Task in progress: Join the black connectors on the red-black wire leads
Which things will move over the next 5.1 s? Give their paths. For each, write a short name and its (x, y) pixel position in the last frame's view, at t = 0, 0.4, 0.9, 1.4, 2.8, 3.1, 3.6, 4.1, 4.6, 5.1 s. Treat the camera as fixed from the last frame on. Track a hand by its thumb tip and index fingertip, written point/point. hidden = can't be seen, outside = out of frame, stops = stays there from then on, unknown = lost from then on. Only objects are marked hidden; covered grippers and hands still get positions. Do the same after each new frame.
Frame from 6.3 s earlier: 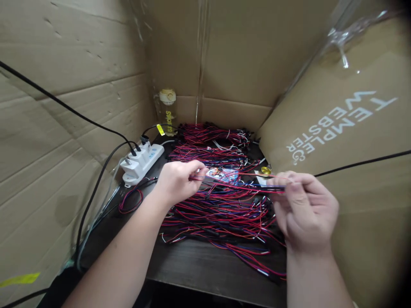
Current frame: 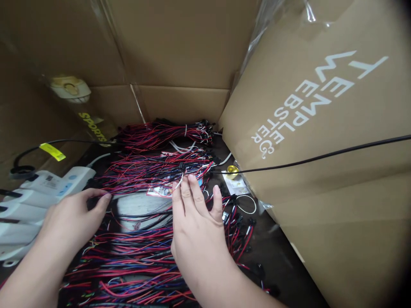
left hand: (108, 194)/(102, 196) (108, 196)/(114, 190) (95, 217)/(99, 190) (105, 186)/(106, 180) (101, 196)/(104, 188) (116, 204)/(128, 200) (117, 206)/(138, 200) (124, 212)/(143, 209) (124, 223)/(146, 222) (137, 224)/(146, 222)
right hand: (176, 213)/(174, 183) (188, 208)/(187, 180) (189, 206)/(191, 182) (190, 194)/(189, 178) (187, 192)/(185, 176) (186, 196)/(179, 192) (206, 180)/(187, 170) (177, 194)/(160, 194) (187, 181)/(165, 192) (208, 194)/(190, 189)

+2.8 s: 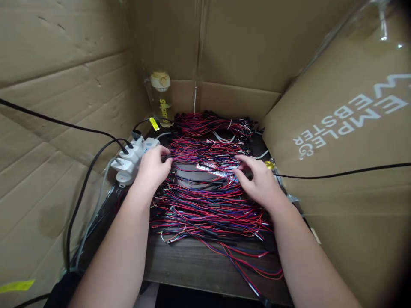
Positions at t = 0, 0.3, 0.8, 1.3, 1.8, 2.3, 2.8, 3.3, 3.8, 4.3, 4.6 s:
left hand: (171, 160)/(171, 155) (181, 167)/(185, 168) (182, 168)/(193, 169) (186, 173)/(196, 175) (185, 181)/(197, 184) (195, 182)/(197, 185) (216, 195)/(214, 183) (217, 196)/(217, 188) (214, 195)/(222, 191) (213, 196)/(222, 195) (218, 190)/(223, 189)
right hand: (235, 169)/(233, 158) (230, 173)/(222, 170) (255, 162)/(239, 153) (223, 170)/(208, 168) (233, 162)/(214, 167) (250, 174)/(235, 169) (243, 179)/(235, 174) (244, 178)/(233, 173) (244, 176)/(235, 156) (238, 174)/(235, 155) (228, 175)/(229, 155)

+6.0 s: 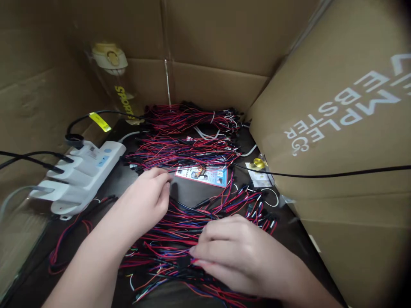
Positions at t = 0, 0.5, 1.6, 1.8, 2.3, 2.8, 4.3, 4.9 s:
red-black wire lead with black connectors: hidden hidden (228, 199) (242, 194) (236, 206) (223, 219) (215, 197) (204, 199)
left hand: (169, 183)/(174, 183) (163, 192)/(163, 193) (173, 199)/(168, 198) (180, 197)/(169, 203) (209, 209)/(222, 195) (222, 217)/(234, 220) (209, 196)/(215, 189) (184, 181)/(193, 179)
right hand: (201, 257)/(194, 254) (208, 267)/(217, 270) (236, 189)/(241, 199) (244, 192)/(251, 201) (234, 212)/(240, 220) (227, 227)/(227, 234) (227, 195)/(220, 189) (222, 218)/(221, 225)

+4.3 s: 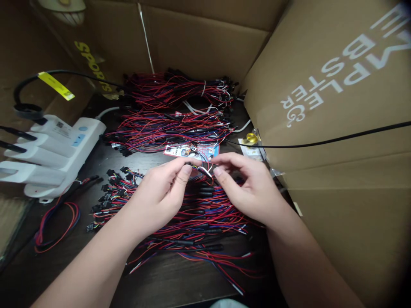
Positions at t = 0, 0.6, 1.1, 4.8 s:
red-black wire lead with black connectors: (203, 171) (189, 172) (204, 156) (294, 174)
left hand: (196, 170)/(204, 163) (159, 148)/(175, 151) (151, 152)/(172, 150) (149, 216)/(149, 226)
right hand: (216, 169)/(209, 163) (210, 191)/(209, 198) (240, 174)/(242, 178) unknown

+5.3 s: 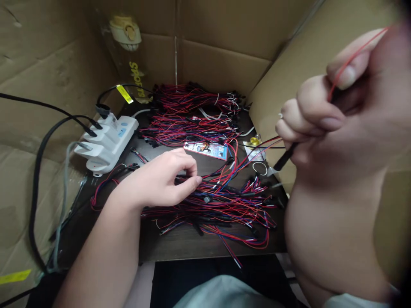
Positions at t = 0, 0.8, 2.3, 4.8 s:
red-black wire lead with black connectors: (266, 144) (265, 161) (253, 177) (264, 139)
left hand: (199, 179)/(191, 185) (187, 165)/(179, 181) (201, 174)/(215, 173) (204, 188)/(197, 190)

